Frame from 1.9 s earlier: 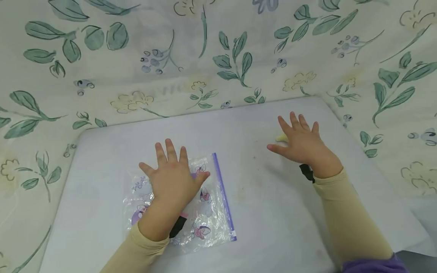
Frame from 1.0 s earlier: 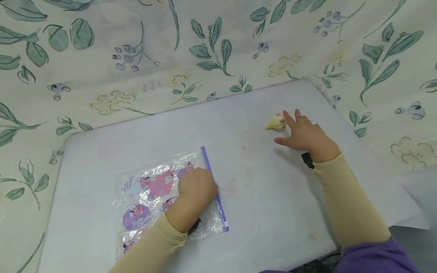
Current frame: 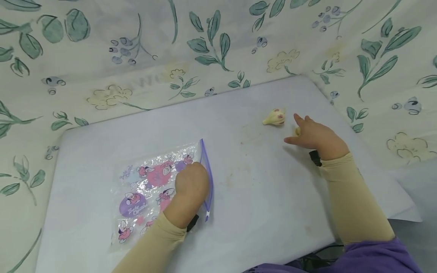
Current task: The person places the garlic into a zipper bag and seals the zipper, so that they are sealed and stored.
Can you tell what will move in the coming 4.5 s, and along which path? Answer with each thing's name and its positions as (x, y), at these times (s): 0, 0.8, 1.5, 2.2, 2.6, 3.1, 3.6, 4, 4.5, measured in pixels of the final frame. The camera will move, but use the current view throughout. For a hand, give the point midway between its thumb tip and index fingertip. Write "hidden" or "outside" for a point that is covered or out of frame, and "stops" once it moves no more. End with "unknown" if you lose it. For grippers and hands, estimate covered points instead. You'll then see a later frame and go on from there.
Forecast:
clear printed zipper bag with purple seal: (161, 192) (156, 182) (153, 162) (157, 167) (173, 165) (173, 159) (173, 161) (168, 165) (167, 169)
garlic bulb: (298, 131) (297, 136) (297, 137) (297, 137) (287, 133) (259, 131) (216, 142) (194, 146) (186, 151)
left hand: (187, 175) (177, 167) (127, 144) (142, 148) (158, 138) (155, 139) stops

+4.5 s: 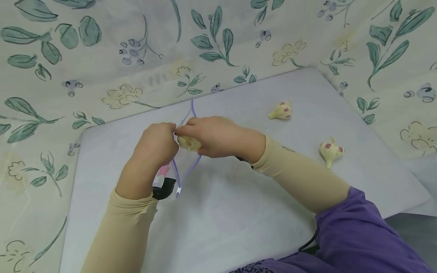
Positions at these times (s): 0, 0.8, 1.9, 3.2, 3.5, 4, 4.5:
clear printed zipper bag with purple seal: (173, 161) (175, 161) (161, 159) stops
garlic bulb: (189, 142) (184, 151) hidden hidden hidden hidden hidden
left hand: (163, 135) (159, 139) (154, 139) (157, 141) (157, 142) (158, 140) (157, 144)
right hand: (179, 143) (175, 147) (161, 157) (160, 159) (163, 163) (169, 161) (163, 163)

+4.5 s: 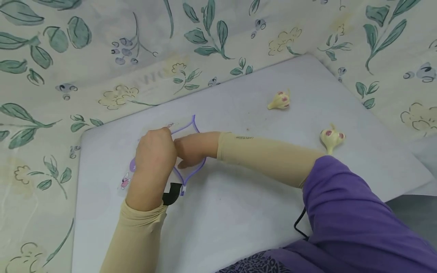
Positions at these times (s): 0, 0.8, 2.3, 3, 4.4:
garlic bulb: (280, 101) (280, 101) (280, 101) (280, 101) (273, 107)
right hand: (165, 161) (186, 143) (254, 98) (257, 98) (259, 105)

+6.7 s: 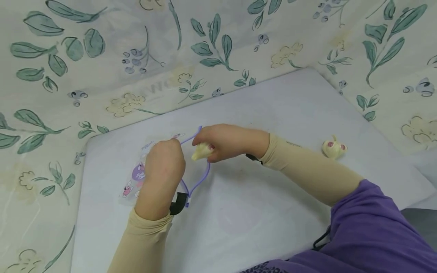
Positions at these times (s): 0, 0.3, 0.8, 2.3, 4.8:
garlic bulb: (203, 151) (200, 154) (194, 162) hidden (146, 163)
right hand: (191, 153) (188, 156) (183, 163) (170, 170) (170, 160)

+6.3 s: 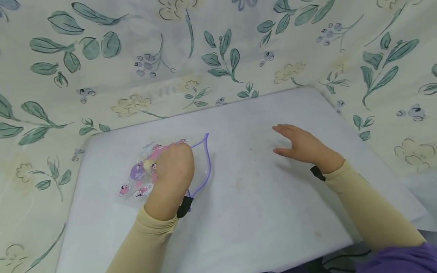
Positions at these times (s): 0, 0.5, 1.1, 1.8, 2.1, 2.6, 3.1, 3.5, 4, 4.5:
garlic bulb: (330, 165) (330, 165) (330, 165) (330, 162) (322, 159) (297, 148) (251, 144) (230, 148) (214, 154) (204, 162)
right hand: (263, 140) (306, 139) (310, 149) (309, 157) (302, 155) (276, 145) (231, 143) (210, 147) (195, 155) (187, 165)

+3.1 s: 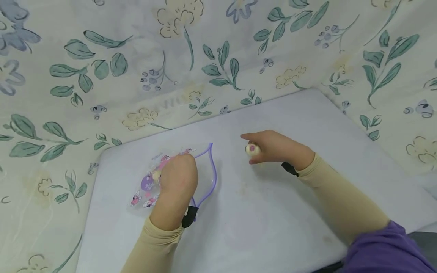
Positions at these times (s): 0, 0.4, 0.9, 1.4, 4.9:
garlic bulb: (157, 175) (159, 175) (159, 175) (158, 175) (154, 162)
garlic bulb: (253, 149) (232, 155) (216, 161) (207, 169) hidden
right hand: (234, 150) (214, 155) (199, 162) (192, 173) unknown

